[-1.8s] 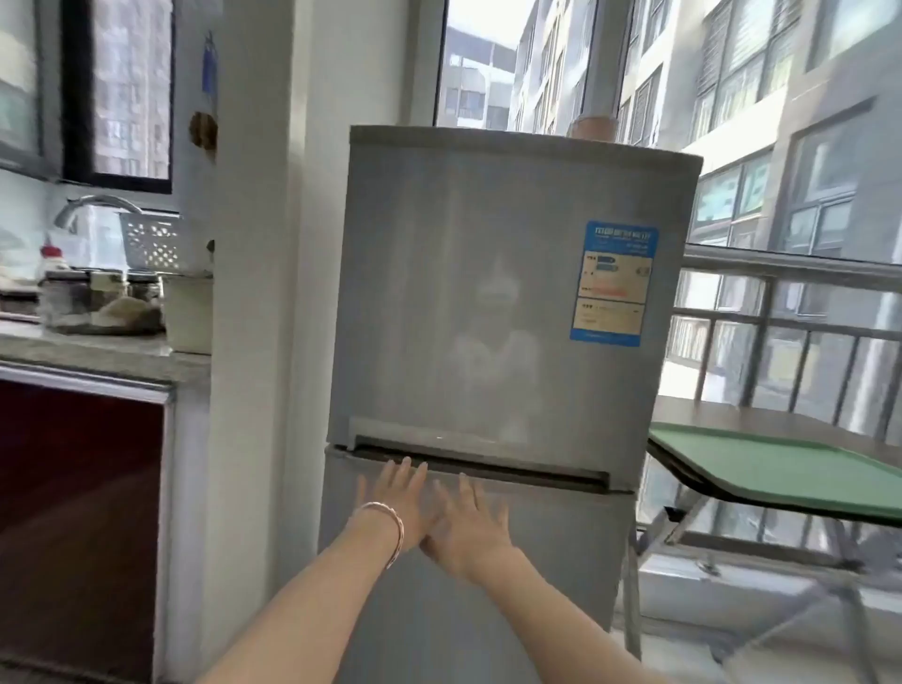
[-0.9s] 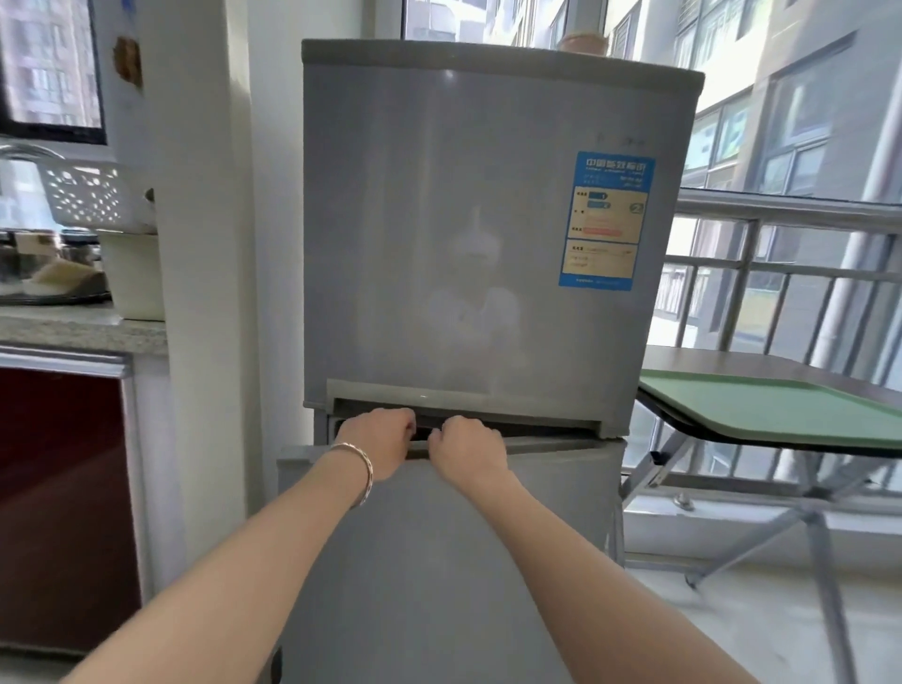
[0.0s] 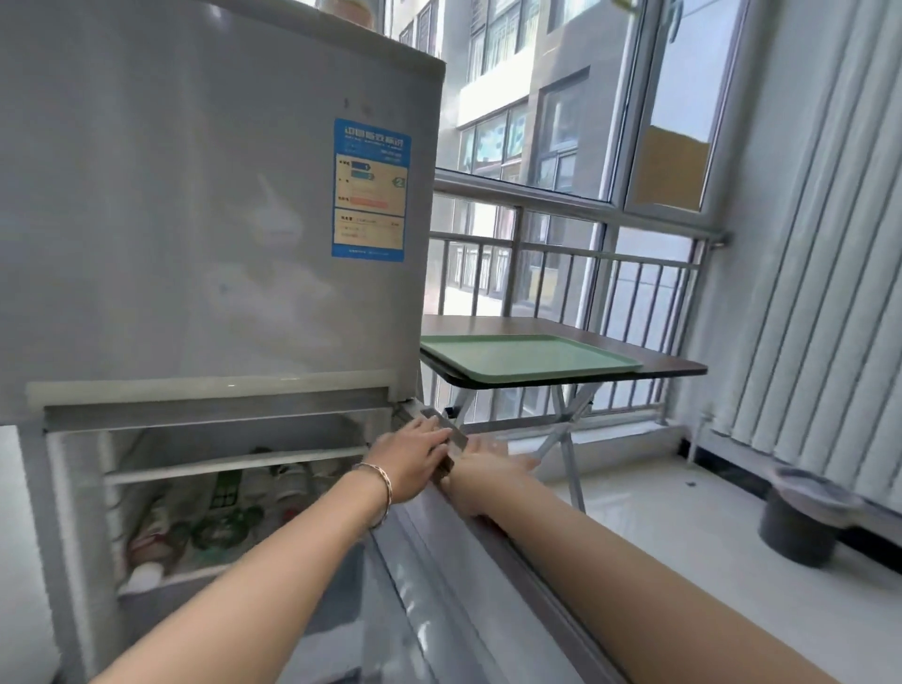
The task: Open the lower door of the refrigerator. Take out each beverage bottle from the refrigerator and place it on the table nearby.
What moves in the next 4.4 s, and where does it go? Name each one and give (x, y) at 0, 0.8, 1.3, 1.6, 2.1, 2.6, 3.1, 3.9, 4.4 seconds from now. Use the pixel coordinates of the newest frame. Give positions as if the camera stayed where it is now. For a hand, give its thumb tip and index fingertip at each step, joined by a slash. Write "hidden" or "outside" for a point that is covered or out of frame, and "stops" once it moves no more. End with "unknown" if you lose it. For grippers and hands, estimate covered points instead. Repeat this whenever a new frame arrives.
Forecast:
gray lower refrigerator door: (472, 592) (550, 562) stops
clear bottle with yellow cartoon label: hidden (315, 481) (315, 481) (319, 479) (329, 478) (320, 492) (361, 407) (468, 294) (455, 290)
left hand: (446, 441)/(452, 423) (451, 457)/(448, 417) (293, 508)/(293, 506) (297, 501)/(297, 493) (295, 509)/(297, 494) (323, 508)/(320, 454) (378, 388)/(355, 374) (468, 282)/(457, 290) (467, 290)/(445, 287)
right hand: (453, 484)/(472, 433) (447, 460)/(457, 401) (302, 521)/(315, 486) (313, 529)/(317, 492) (333, 511)/(327, 490) (318, 473)/(317, 449) (356, 426)/(367, 403) (453, 300)/(489, 294) (444, 308)/(473, 293)

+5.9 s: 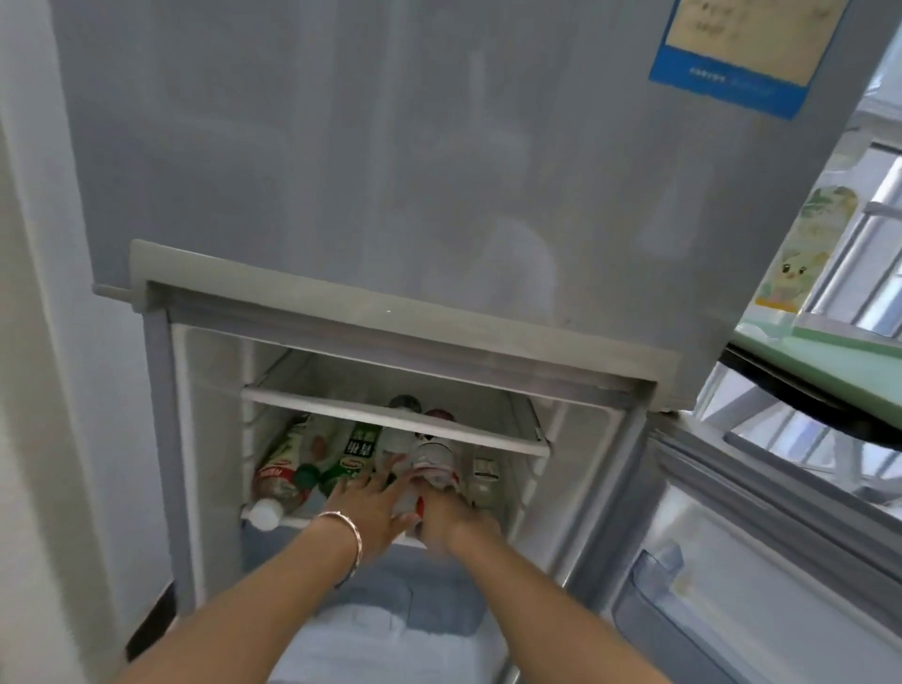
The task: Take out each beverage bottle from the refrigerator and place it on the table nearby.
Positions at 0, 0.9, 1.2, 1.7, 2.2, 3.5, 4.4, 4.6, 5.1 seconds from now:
red-capped water bottle with red label: (434, 468) (467, 530) (566, 487) outside outside (860, 258) stops
green-capped water bottle with green and white label: hidden hidden hidden hidden hidden hidden (393, 456) (403, 449) (452, 520)
left hand: (413, 510)/(414, 461) (503, 549)/(500, 496) (675, 479)/(617, 444) outside outside (613, 484)/(624, 417) (374, 508)/(372, 473) (373, 506)/(368, 472) (480, 527)/(463, 479)
right hand: (406, 522)/(411, 494) (491, 506)/(491, 456) (596, 603)/(585, 476) outside (901, 316)/(897, 309) (593, 488)/(609, 436) (374, 501)/(372, 479) (397, 488)/(393, 465) (459, 487)/(472, 428)

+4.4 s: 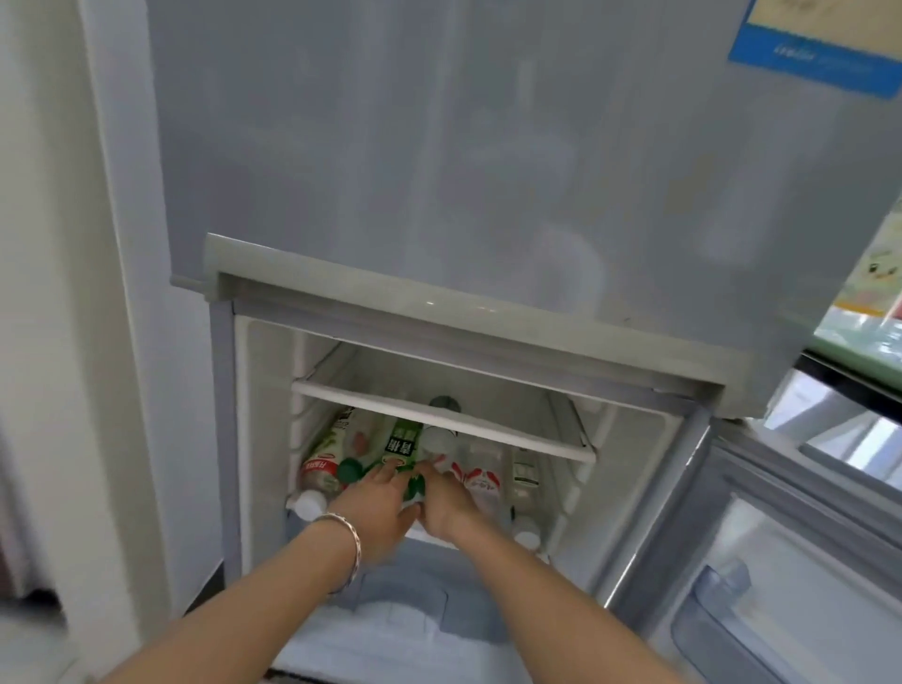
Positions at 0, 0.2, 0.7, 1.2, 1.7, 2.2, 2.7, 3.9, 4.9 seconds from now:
green-capped water bottle with green and white label: (434, 454) (444, 447) (498, 522) (762, 455) outside outside outside hidden outside
green-capped clear bottle without label: (359, 448) (359, 448) (359, 448) (359, 448) (359, 448) (359, 448) (359, 448) (359, 448) (378, 464)
left hand: (415, 505)/(413, 470) (415, 503)/(410, 469) (527, 529)/(508, 479) outside/(768, 343) outside outside outside (379, 491)/(380, 469) (369, 491)/(379, 449)
right hand: (415, 498)/(412, 476) (438, 487)/(434, 463) (508, 486)/(521, 426) (723, 585)/(695, 450) outside outside outside (387, 514)/(386, 484) (373, 489)/(378, 452)

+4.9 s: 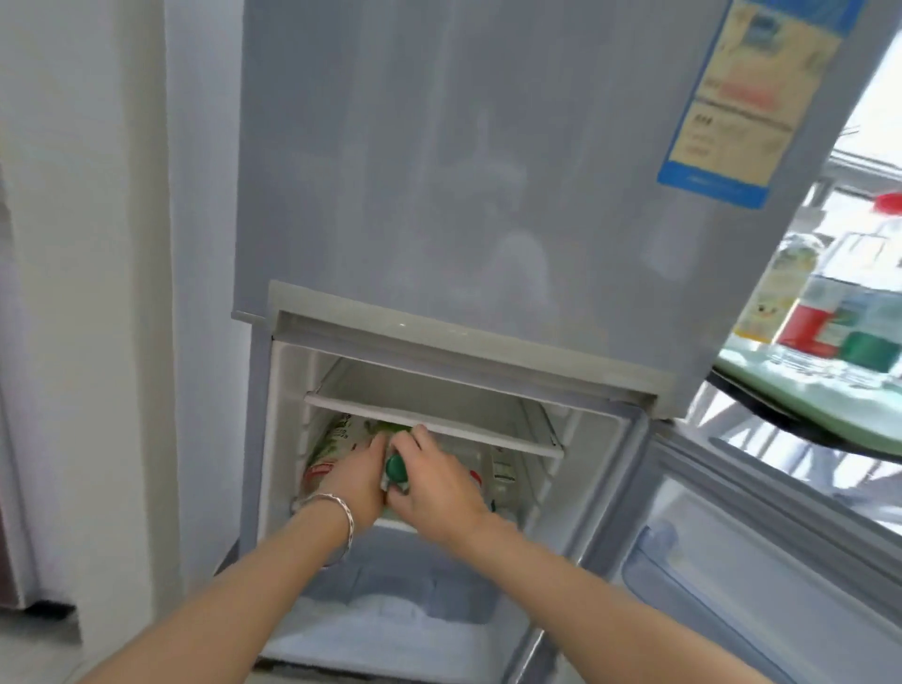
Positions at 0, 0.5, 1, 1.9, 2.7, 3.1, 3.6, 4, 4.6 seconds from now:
green-capped clear bottle without label: (393, 465) (560, 482) outside (809, 258) stops
white-capped grape tea bottle: (330, 454) (330, 454) (330, 454) (330, 454) (330, 454) (343, 456) (341, 459) (339, 461) (458, 525)
left hand: (386, 488)/(391, 453) (631, 449)/(579, 415) outside (898, 312)/(847, 311) (375, 486)/(371, 462) (353, 508)/(320, 482) unknown
right hand: (393, 486)/(395, 455) (563, 560)/(564, 464) (886, 312)/outside (821, 323)/(892, 272) (401, 522)/(402, 457) (385, 513)/(378, 467) (386, 513)/(377, 470) (377, 532)/(373, 467) (436, 572)/(453, 499)

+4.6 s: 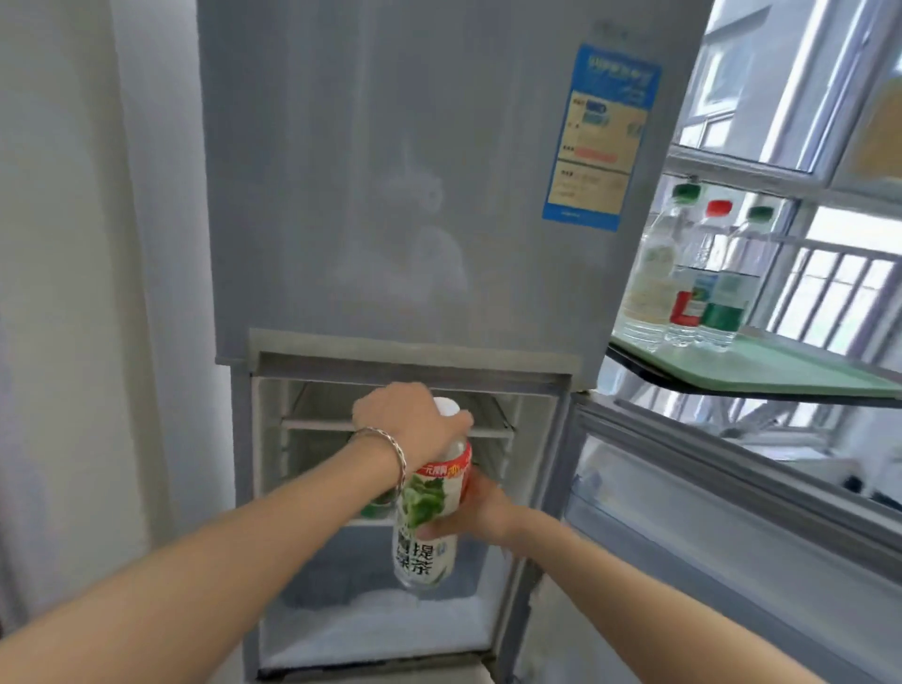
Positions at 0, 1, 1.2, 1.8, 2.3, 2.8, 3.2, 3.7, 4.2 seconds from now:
white-capped grape tea bottle: (431, 501) (750, 259) (727, 276) (710, 272) stops
green plum tea bottle: (378, 503) (378, 503) (378, 503) (378, 503) (378, 503) (381, 465) (372, 468) (361, 472) (424, 507)
left hand: (468, 410)/(423, 420) (750, 318)/(742, 293) (739, 338)/(726, 319) (711, 320)/(715, 308) (490, 468)/(482, 469) (384, 508)/(365, 488) (384, 504)/(369, 510) (356, 470)/(351, 493) (451, 405)/(410, 425)
right hand: (419, 541)/(424, 483) (730, 265)/(774, 259) (712, 275)/(751, 275) (706, 284)/(727, 269) (497, 454)/(485, 450) (433, 517)/(427, 477) (411, 515)/(409, 484) (423, 525)/(417, 493) (421, 535)/(418, 492)

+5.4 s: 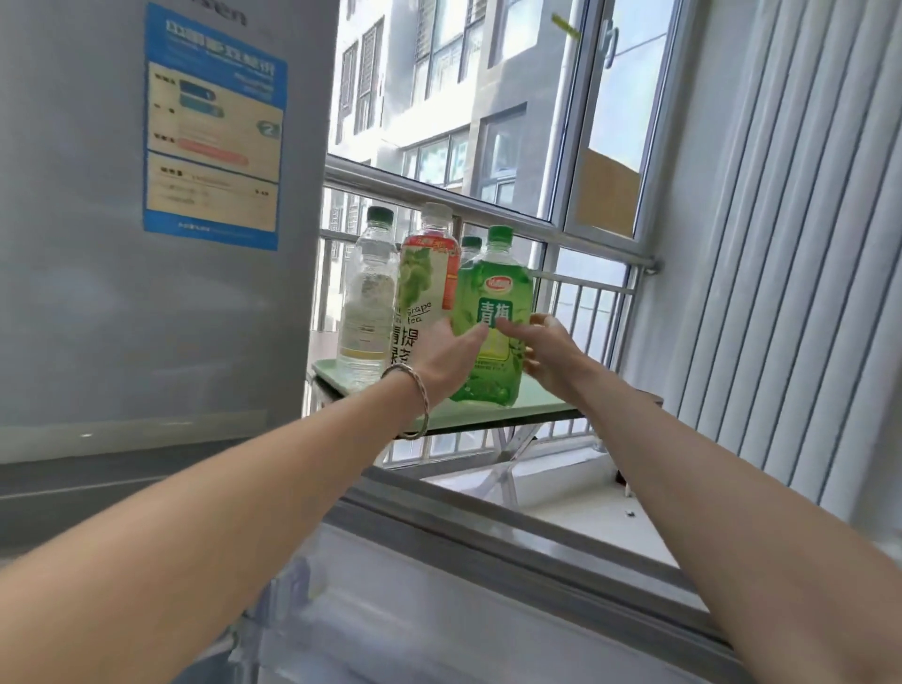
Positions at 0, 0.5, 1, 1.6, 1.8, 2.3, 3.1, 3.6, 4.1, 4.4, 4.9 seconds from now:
white-capped water bottle with red and white label: (50, 633) (50, 633) (50, 633) (50, 633) (50, 633) (50, 633) (79, 654) (369, 316) (404, 297) (403, 296) (401, 308)
left hand: (487, 322)/(485, 336) (500, 346)/(485, 340) (379, 370)/(379, 343) (44, 645)/(62, 604) outside/(40, 636) outside (120, 620)/(118, 595) (374, 260)/(317, 225) (401, 341)/(398, 332) (389, 361)/(383, 358) (126, 570)/(128, 581)
right hand: (491, 325)/(513, 319) (491, 329)/(497, 333) (398, 358)/(397, 349) (79, 643)/(64, 645) (87, 681)/(89, 658) outside (108, 580)/(131, 498) (299, 384)/(378, 331) (377, 354)/(405, 325) (391, 351)/(415, 315) (149, 554)/(152, 520)

